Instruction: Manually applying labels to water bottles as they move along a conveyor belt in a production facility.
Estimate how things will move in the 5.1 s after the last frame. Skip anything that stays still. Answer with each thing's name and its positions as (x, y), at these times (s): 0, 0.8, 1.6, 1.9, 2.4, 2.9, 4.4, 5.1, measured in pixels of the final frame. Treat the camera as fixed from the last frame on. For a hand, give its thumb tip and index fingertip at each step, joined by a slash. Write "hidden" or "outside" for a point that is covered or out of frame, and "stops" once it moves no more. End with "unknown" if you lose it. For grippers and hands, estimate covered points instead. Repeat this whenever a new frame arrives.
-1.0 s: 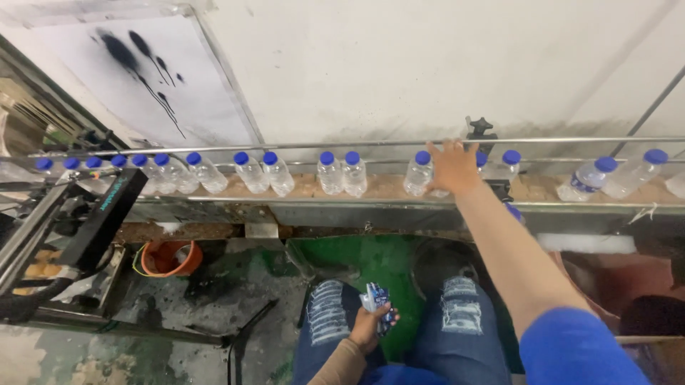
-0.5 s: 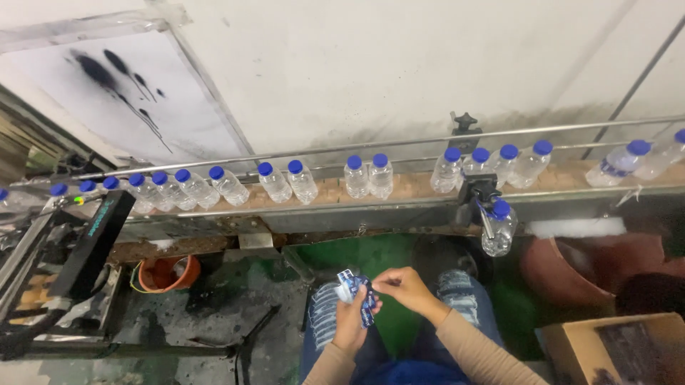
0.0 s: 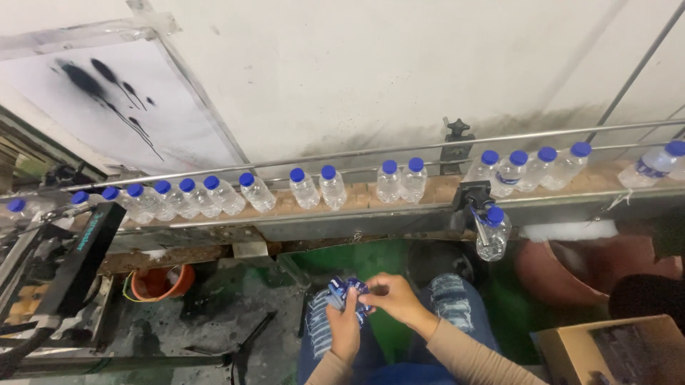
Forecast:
bunch of blue sleeve labels: (351, 296) (370, 295) (353, 282) (360, 281) (370, 285) (359, 281) (351, 276) (361, 281)
blue sleeve label: (363, 290) (394, 158) (512, 152) (512, 152) (512, 152) (512, 152) hidden hidden
blue sleeve label: hidden hidden (363, 248) (373, 182) (390, 171) (555, 152) stops
blue sleeve label: hidden hidden hidden hidden hidden hidden (349, 240) (385, 181)
left hand: (352, 289)/(358, 290) (374, 295)/(381, 285) (359, 269)/(361, 266) (360, 267)/(369, 270) (383, 285)/(384, 277) (371, 272)/(365, 271) (356, 262)/(358, 262) (366, 280)/(371, 267)
right hand: (358, 299)/(361, 293) (390, 169)/(392, 166) (365, 274)/(367, 269) (369, 192)/(368, 200) (400, 184)/(390, 177) (368, 243)/(382, 244) (360, 239)/(359, 244) (395, 188)/(383, 175)

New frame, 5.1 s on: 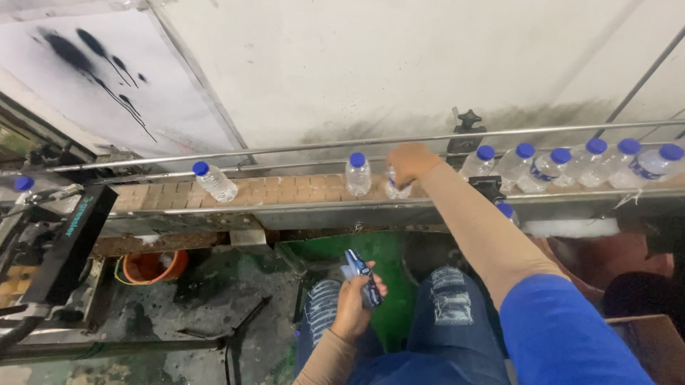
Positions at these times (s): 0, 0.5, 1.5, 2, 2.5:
bunch of blue sleeve labels: (363, 278) (346, 274) (378, 328) (382, 336) (383, 322)
blue sleeve label: (396, 180) (523, 176) stops
blue sleeve label: hidden (371, 250) (314, 185) (366, 207) (366, 207)
left hand: (369, 277)/(374, 263) (355, 262)/(354, 260) (386, 331)/(394, 320) (394, 318)/(394, 325) (396, 308)/(399, 311)
right hand: (401, 183)/(388, 168) (363, 258)/(359, 261) (332, 191)/(334, 183) (369, 299)/(365, 296) (383, 329)/(386, 291)

